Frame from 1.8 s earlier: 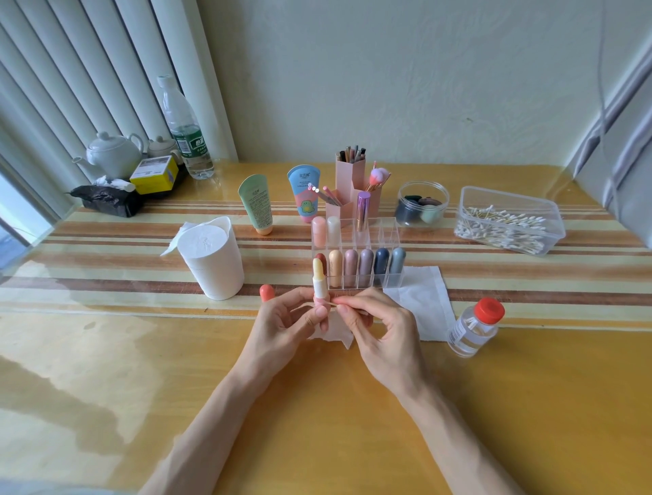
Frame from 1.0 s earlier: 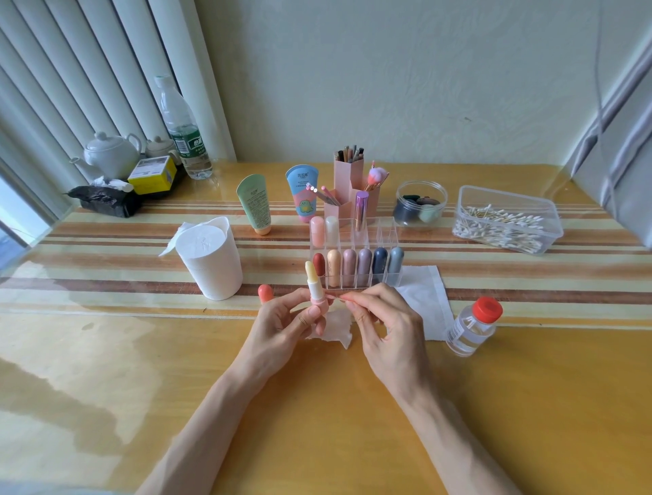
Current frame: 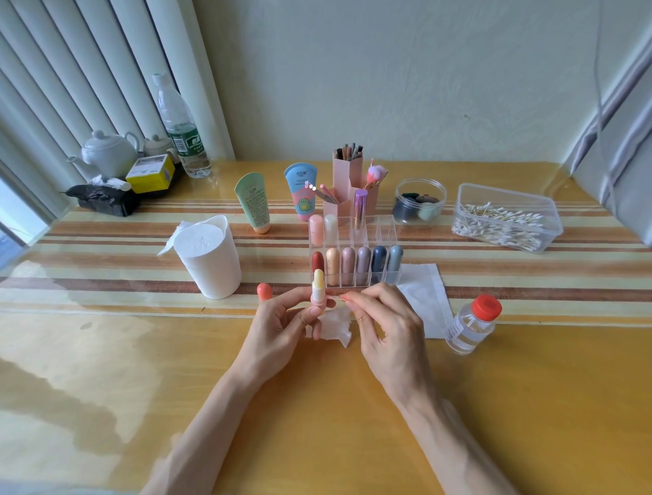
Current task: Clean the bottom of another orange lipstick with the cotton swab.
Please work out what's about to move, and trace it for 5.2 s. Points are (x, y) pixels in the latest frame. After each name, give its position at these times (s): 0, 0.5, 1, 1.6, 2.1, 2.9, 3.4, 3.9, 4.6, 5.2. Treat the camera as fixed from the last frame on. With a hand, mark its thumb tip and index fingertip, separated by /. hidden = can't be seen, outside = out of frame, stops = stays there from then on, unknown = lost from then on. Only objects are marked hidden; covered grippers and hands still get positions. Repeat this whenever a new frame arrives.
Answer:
pale yellow lipstick with pink base: (319, 294) (272, 266) (290, 261) (295, 273) stops
orange-pink lipstick cap: (265, 293) (265, 293) (265, 293) (265, 293) (262, 291) (313, 294) stops
cotton swab: (338, 297) (352, 288) (350, 288) (350, 290) (344, 294) (338, 297) (337, 307) (347, 298) stops
left hand: (319, 306)/(327, 304) (289, 278)/(279, 276) (297, 271)/(288, 263) (304, 282)/(290, 276) (267, 294)/(263, 290) (308, 292)/(317, 295) (316, 298)/(318, 298) (316, 299)/(322, 292) (315, 300)/(317, 295) (313, 301)/(316, 291)
right hand: (359, 302)/(349, 290) (368, 293)/(361, 283) (365, 295)/(359, 284) (364, 297)/(357, 286) (358, 301)/(356, 289) (349, 303)/(346, 296) (350, 304)/(344, 304) (350, 300)/(348, 306) (359, 296)/(354, 299) (355, 298)/(349, 302)

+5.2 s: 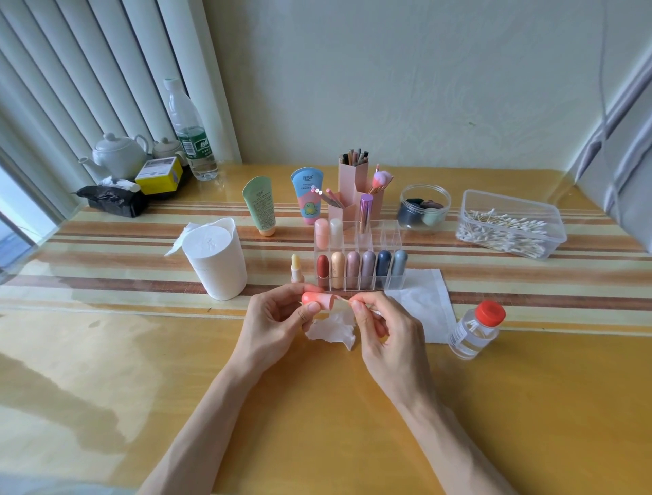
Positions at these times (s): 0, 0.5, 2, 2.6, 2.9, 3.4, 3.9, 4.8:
pale yellow lipstick with pink base: (297, 274) (297, 274) (297, 274) (297, 274) (297, 274) (298, 275) (304, 276) (309, 282)
orange-pink lipstick cap: (317, 300) (317, 301) (329, 304) (278, 284) (272, 289) (274, 283) (271, 287) (268, 291)
cotton swab: (349, 301) (348, 303) (411, 317) (410, 324) stops
left hand: (318, 303)/(321, 294) (317, 303)/(320, 293) (334, 308)/(326, 302) (284, 286)/(287, 277) (292, 286)/(282, 273) (303, 272)/(299, 269) (301, 274)/(305, 282) (308, 279)/(309, 276)
right hand: (359, 301)/(354, 306) (356, 305)/(350, 306) (405, 322)/(415, 324) (337, 298)/(340, 295) (316, 295)/(318, 291) (315, 294)/(316, 295) (308, 294)/(313, 277) (326, 283)/(308, 288)

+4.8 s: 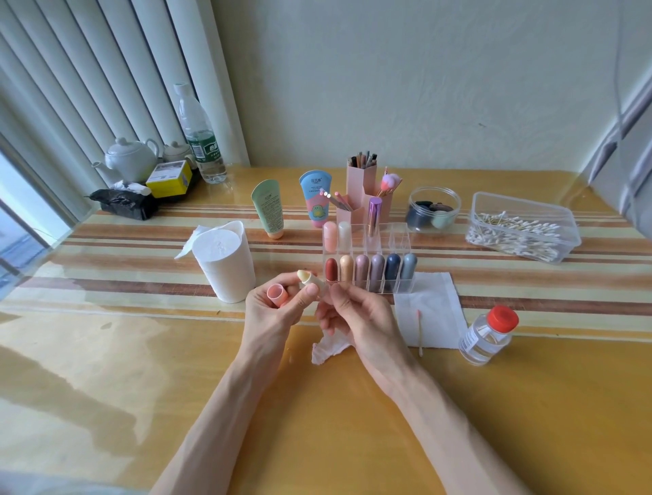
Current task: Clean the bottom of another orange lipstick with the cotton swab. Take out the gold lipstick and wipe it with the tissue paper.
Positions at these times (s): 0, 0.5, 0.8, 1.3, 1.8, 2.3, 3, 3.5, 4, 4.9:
pale yellow lipstick with pink base: (318, 286) (321, 289) (325, 284) (337, 282) (334, 288) (342, 287) hidden hidden (358, 243) (358, 243)
orange-pink lipstick cap: (277, 295) (279, 295) (286, 292) (305, 284) (309, 281) (323, 274) hidden hidden (358, 227) (358, 227)
gold lipstick: (373, 237) (373, 237) (373, 237) (373, 237) (373, 237) (373, 237) (373, 237) (378, 235) (370, 255) (342, 267)
metallic purple lipstick cap: (375, 211) (375, 211) (375, 211) (375, 211) (375, 211) (375, 211) (375, 211) (382, 210) (369, 230) (277, 285)
left hand: (317, 282)/(318, 279) (318, 289)/(313, 288) (323, 282)/(315, 278) (320, 287)/(315, 258) (314, 286)/(310, 265) (333, 284)/(328, 252) (357, 231)/(356, 221) (382, 215)/(368, 209) (366, 236)/(358, 246) (280, 297)/(279, 285)
right hand: (335, 287)/(316, 292) (324, 304)/(331, 288) (330, 297)/(335, 282) (341, 291)/(343, 273) (338, 291)/(337, 270) (343, 293)/(345, 273) (369, 275)/(367, 274) (369, 276)/(369, 273) (361, 274)/(380, 252) (347, 288)/(347, 277)

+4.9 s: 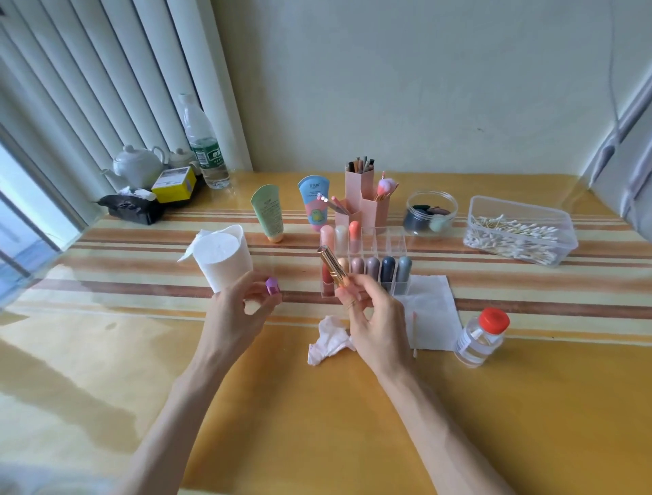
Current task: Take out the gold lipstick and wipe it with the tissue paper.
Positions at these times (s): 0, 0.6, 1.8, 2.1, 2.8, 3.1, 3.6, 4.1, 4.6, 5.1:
crumpled white tissue: (329, 341) (329, 341) (329, 341) (329, 341) (352, 284) (342, 277) (331, 286) (337, 283) (342, 279) (344, 276)
gold lipstick: (336, 269) (321, 280) (306, 280) (296, 275) (323, 273) (334, 277) (341, 281) (346, 279) (351, 278) (352, 276)
left hand: (277, 299)/(276, 287) (312, 276)/(304, 265) (304, 275)/(309, 266) (315, 290)/(317, 285) (323, 297)/(336, 307) (324, 297)/(341, 311) (327, 301)/(333, 330) (339, 308)/(338, 312) (336, 307)/(337, 303) (335, 304)/(336, 306)
right hand: (341, 290)/(342, 280) (326, 299)/(328, 290) (335, 286)/(328, 308) (339, 288)/(331, 298) (357, 288)/(366, 286) (353, 281)/(341, 283) (340, 293)/(325, 290) (343, 287)/(330, 281) (346, 285)/(336, 278) (349, 282)/(339, 276)

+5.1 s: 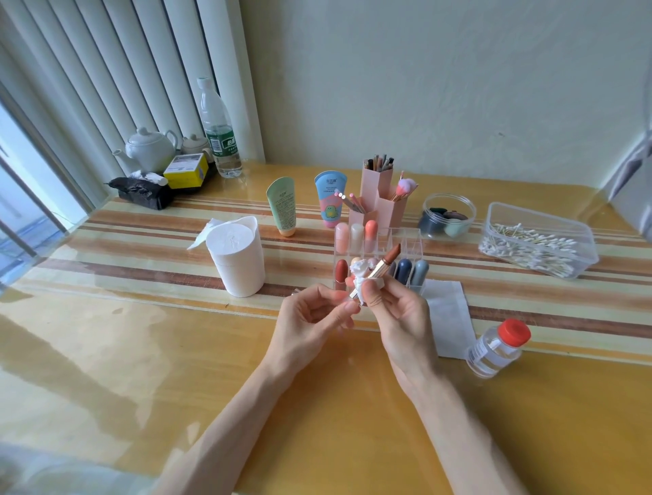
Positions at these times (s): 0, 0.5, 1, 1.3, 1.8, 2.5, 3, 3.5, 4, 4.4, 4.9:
crumpled white tissue: (362, 277) (365, 276) (363, 281) (365, 279) (369, 277) (365, 278) (366, 277) (369, 276) (375, 274) (373, 274) (370, 281)
gold lipstick: (371, 278) (374, 276) (367, 284) (372, 283) (378, 279) (373, 280) (372, 281) (377, 280) (375, 280) (370, 287) (322, 274)
left hand: (351, 304)/(351, 306) (349, 298)/(363, 316) (352, 300)/(351, 324) (345, 296)/(353, 319) (349, 301)/(353, 302) (347, 300)/(352, 312) (348, 303)/(347, 302) (346, 299)/(349, 302) (355, 311)/(346, 303) (355, 310)/(362, 312) (336, 295)/(327, 292)
right hand: (368, 284)/(357, 276) (373, 282)/(359, 275) (364, 287)/(354, 284) (366, 287)/(355, 279) (372, 281)/(361, 282) (367, 287)/(357, 279) (367, 285)/(357, 284) (373, 282)/(361, 279) (380, 278)/(369, 269) (375, 280)/(364, 285) (369, 286)/(365, 280)

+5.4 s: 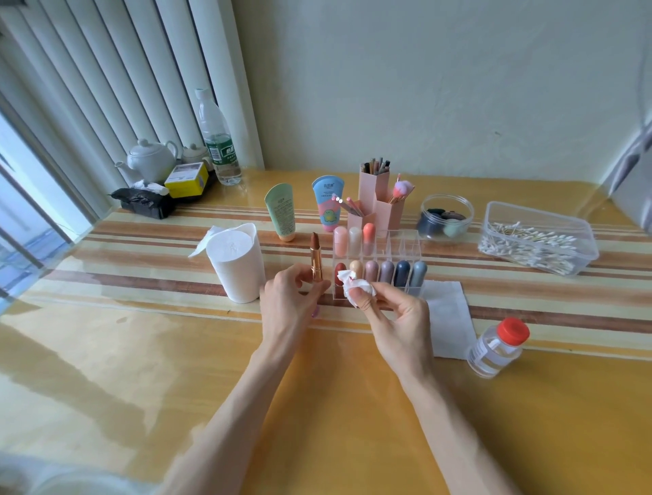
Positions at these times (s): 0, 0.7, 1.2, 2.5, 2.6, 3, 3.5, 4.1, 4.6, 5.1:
crumpled white tissue: (356, 286) (358, 284) (352, 287) (338, 298) (338, 296) (343, 308) (349, 310) (326, 322) (324, 329) (333, 318)
metallic purple lipstick cap: (315, 310) (308, 308) (303, 306) (286, 290) (280, 287) (289, 294) (304, 306) (296, 302) (299, 310) (307, 305)
left hand: (325, 278)/(316, 282) (327, 285)/(314, 278) (309, 318)/(302, 300) (287, 288)/(309, 284) (283, 285)/(299, 288) (302, 292)/(304, 293) (319, 311)/(317, 306) (306, 302)/(315, 299) (307, 312)/(319, 307) (314, 301)/(319, 294)
right hand: (353, 288)/(351, 284) (357, 286)/(353, 284) (355, 290)/(347, 280) (339, 304)/(346, 291) (335, 310)/(344, 289) (345, 302)/(342, 299) (353, 308)/(351, 297) (329, 314)/(320, 302) (324, 323)/(321, 308) (338, 306)/(330, 302)

